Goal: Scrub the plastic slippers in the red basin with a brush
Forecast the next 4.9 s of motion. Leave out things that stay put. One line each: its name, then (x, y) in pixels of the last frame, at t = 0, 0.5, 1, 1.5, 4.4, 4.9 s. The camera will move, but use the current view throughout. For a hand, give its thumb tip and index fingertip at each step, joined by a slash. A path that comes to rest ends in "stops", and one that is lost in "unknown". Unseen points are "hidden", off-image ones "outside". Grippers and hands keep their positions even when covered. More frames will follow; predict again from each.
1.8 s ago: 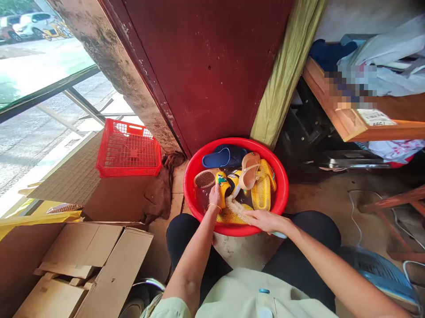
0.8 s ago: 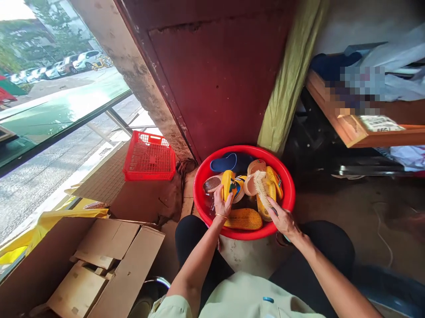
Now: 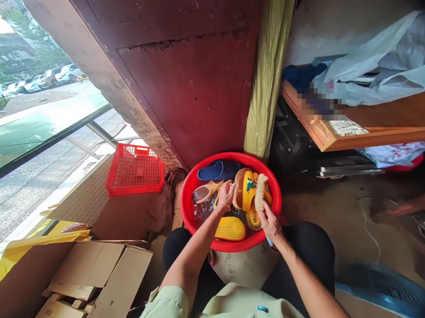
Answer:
scrub brush with blue handle: (262, 201) (260, 196) (258, 198) (259, 197) (226, 192) (235, 184)
beige plastic sandal: (206, 192) (211, 192) (208, 190) (206, 184) (214, 204) (222, 198)
left hand: (233, 185)/(230, 181) (209, 205)/(202, 193) (212, 199)/(200, 184) (209, 196)/(189, 184) (204, 202)/(212, 200) (219, 215)/(220, 200)
right hand: (261, 212)/(261, 200) (258, 211)/(260, 200) (257, 211)/(258, 199) (257, 210)/(259, 199) (230, 204)/(228, 194) (238, 196)/(235, 187)

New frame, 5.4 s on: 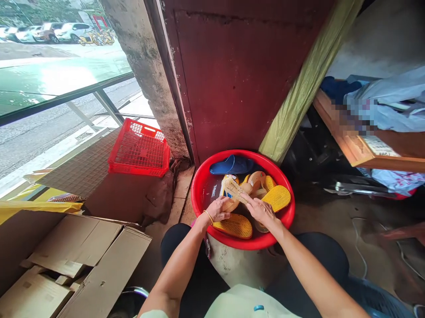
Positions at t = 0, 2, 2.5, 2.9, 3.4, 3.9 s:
scrub brush with blue handle: (239, 193) (255, 206) (241, 212) (236, 204) (235, 204) (236, 207)
beige plastic sandal: (234, 200) (220, 192) (229, 201) (229, 204) (229, 202) hidden
left hand: (230, 218)/(234, 204) (233, 200)/(231, 183) (238, 197)/(236, 187) (228, 189)/(229, 195) (228, 193)/(227, 197) unknown
right hand: (249, 207)/(243, 195) (271, 219)/(260, 211) (240, 215)/(237, 208) (244, 227)/(244, 208) (239, 218)/(236, 206) (240, 221)/(236, 212)

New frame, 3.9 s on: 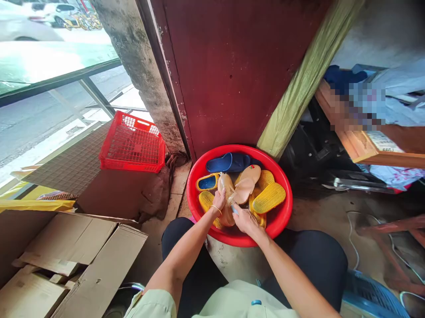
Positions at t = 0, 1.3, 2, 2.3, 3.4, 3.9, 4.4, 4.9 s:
scrub brush with blue handle: (232, 203) (248, 198) (239, 194) (241, 183) (235, 181) (246, 193) (243, 189) hidden
right hand: (236, 217)/(233, 208) (263, 218)/(255, 204) (250, 214)/(244, 201) (249, 208)/(244, 195) (255, 206)/(245, 193) (258, 213)/(252, 201) (248, 197)/(245, 192) (238, 189)/(240, 187)

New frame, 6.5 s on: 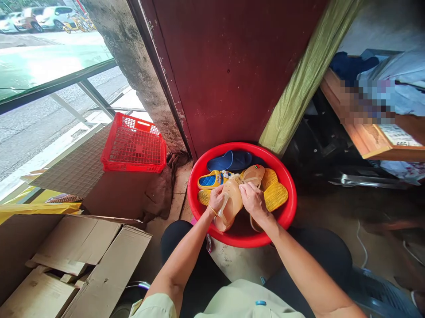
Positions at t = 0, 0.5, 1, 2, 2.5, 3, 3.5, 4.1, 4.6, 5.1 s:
scrub brush with blue handle: hidden (266, 219) (266, 219) (250, 200) (240, 181) (245, 194) (242, 201) (249, 184) (244, 183) (243, 182)
beige plastic sandal: (229, 204) (229, 203) (230, 203) (226, 202) (226, 203) (227, 204) (227, 205) (235, 191) (235, 193) (235, 189)
left hand: (230, 191)/(232, 191) (228, 190)/(230, 190) (230, 190)/(230, 188) (220, 191)/(219, 181) unknown
right hand: (243, 187)/(238, 192) (241, 184)/(237, 189) (241, 185)/(240, 189) (246, 204)/(241, 196) (244, 193)/(237, 183) (245, 205)/(239, 199) (241, 204)/(236, 190) (248, 189)/(243, 181) (240, 188)/(239, 179) (242, 191)/(240, 181)

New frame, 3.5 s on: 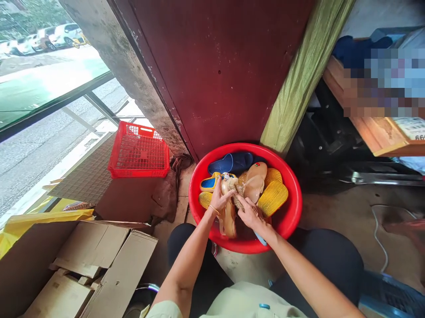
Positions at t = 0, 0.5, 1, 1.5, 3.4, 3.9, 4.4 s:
scrub brush with blue handle: (242, 205) (249, 187) (243, 186) (243, 184) hidden (279, 209) (294, 210)
beige plastic sandal: (228, 208) (235, 194) (236, 196) (235, 192) (236, 194) (254, 187) (276, 179)
left hand: (233, 191)/(223, 178) (241, 206)/(235, 186) (241, 205)/(236, 186) (237, 201)/(235, 182) (241, 204)/(234, 189) unknown
right hand: (242, 207)/(237, 193) (249, 191)/(244, 182) (241, 190)/(240, 181) (243, 194)/(241, 182) unknown

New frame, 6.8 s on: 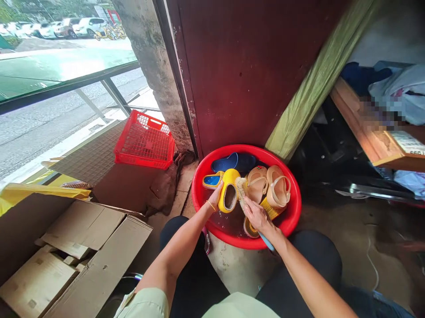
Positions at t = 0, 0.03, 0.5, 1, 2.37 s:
scrub brush with blue handle: (248, 206) (249, 207) (258, 192) (253, 213) (236, 201)
yellow plastic clog: (228, 190) (229, 190) (230, 184) (240, 185) hidden
left hand: (221, 179)/(235, 187) (221, 179)/(235, 187) (222, 176)/(236, 184) (235, 182)/(238, 184) unknown
right hand: (246, 207)/(241, 197) (246, 210)/(240, 199) (253, 192)/(249, 181) (244, 194)/(239, 193) (244, 214)/(235, 201)

